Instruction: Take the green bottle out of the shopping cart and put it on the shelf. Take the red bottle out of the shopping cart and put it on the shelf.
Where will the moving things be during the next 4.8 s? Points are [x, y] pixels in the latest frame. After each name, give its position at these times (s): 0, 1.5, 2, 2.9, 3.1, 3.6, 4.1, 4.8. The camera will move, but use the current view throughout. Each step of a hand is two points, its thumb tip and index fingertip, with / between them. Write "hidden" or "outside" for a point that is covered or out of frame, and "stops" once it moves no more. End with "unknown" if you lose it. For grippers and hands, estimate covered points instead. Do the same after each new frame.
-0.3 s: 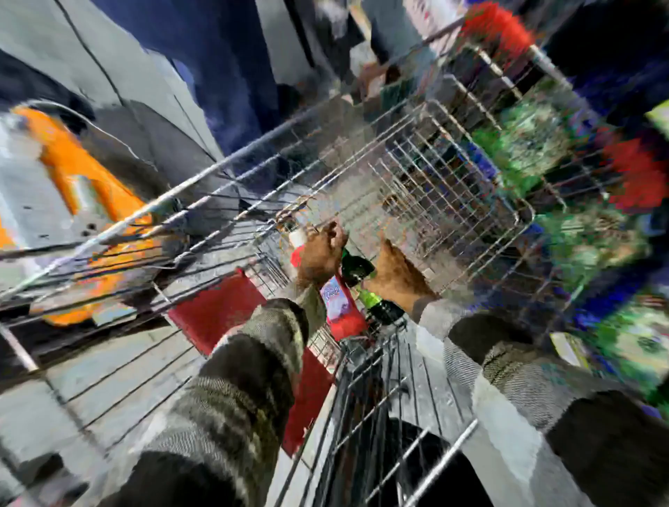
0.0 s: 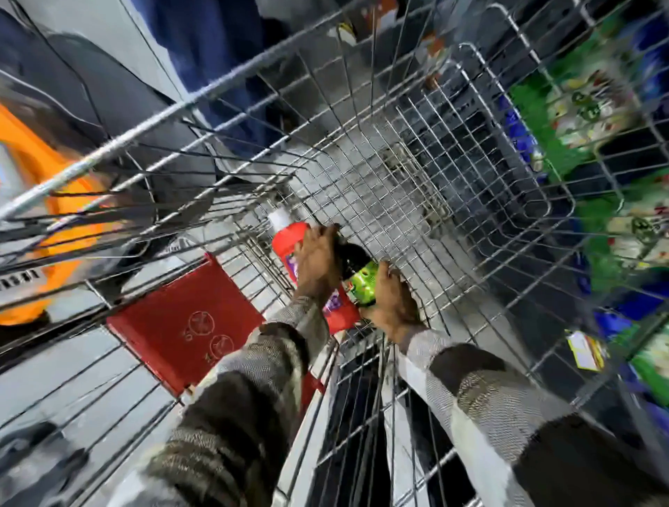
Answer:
red Harpic bottle with white cap: [311, 276] [311, 276] [311, 276] [311, 276] [307, 277] [320, 266] hidden hidden

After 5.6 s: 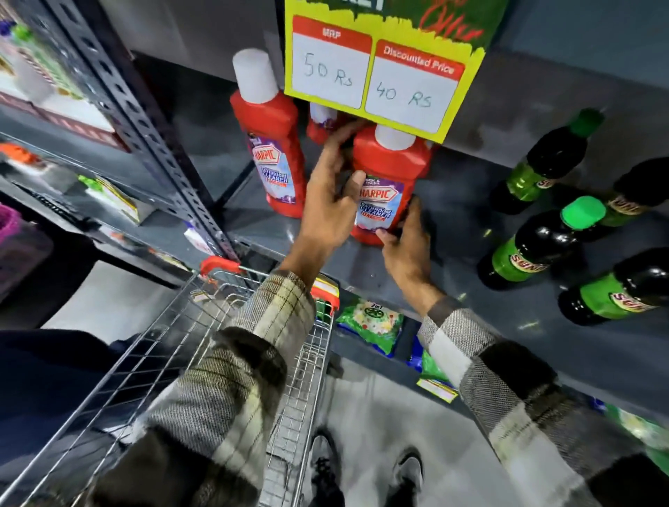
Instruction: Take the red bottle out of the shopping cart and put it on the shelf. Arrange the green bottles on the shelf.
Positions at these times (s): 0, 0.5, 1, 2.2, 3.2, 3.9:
red Harpic bottle with white cap: [383, 186] [392, 179] [401, 178] [369, 186] stops
red Harpic bottle with white cap: [271, 144] [273, 140] [278, 140] [305, 188] [305, 188] hidden
dark Sunny bottle with green cap and label: [622, 287] [622, 287] [622, 287] [627, 281] [637, 283] [636, 284]
left hand: [358, 180]/[358, 136] [314, 208]/[257, 184] [310, 209]/[261, 188] [528, 286]/[488, 254] [517, 288]/[486, 256] outside/[630, 351]
right hand: [385, 236]/[398, 206] [356, 237]/[382, 219] [367, 241]/[387, 227] [569, 311]/[620, 300] [572, 312]/[631, 298] [665, 384]/outside

